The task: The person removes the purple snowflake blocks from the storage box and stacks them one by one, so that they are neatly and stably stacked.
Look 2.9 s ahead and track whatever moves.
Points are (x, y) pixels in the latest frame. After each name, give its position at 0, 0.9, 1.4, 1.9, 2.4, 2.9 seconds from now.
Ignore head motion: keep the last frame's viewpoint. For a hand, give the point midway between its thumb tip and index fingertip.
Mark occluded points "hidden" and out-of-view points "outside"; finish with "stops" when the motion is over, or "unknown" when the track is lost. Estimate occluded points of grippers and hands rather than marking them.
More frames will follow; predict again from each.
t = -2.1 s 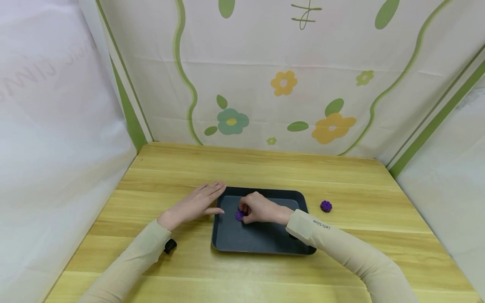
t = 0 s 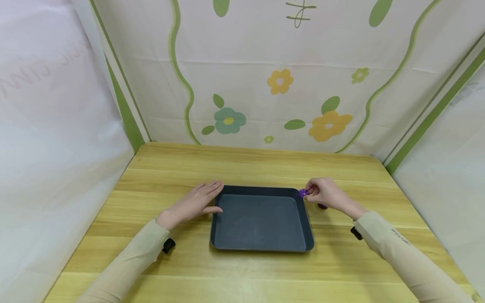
purple snowflake block: (303, 193) (319, 198) (324, 201) stops
right hand: (308, 196) (323, 202) (328, 204) stops

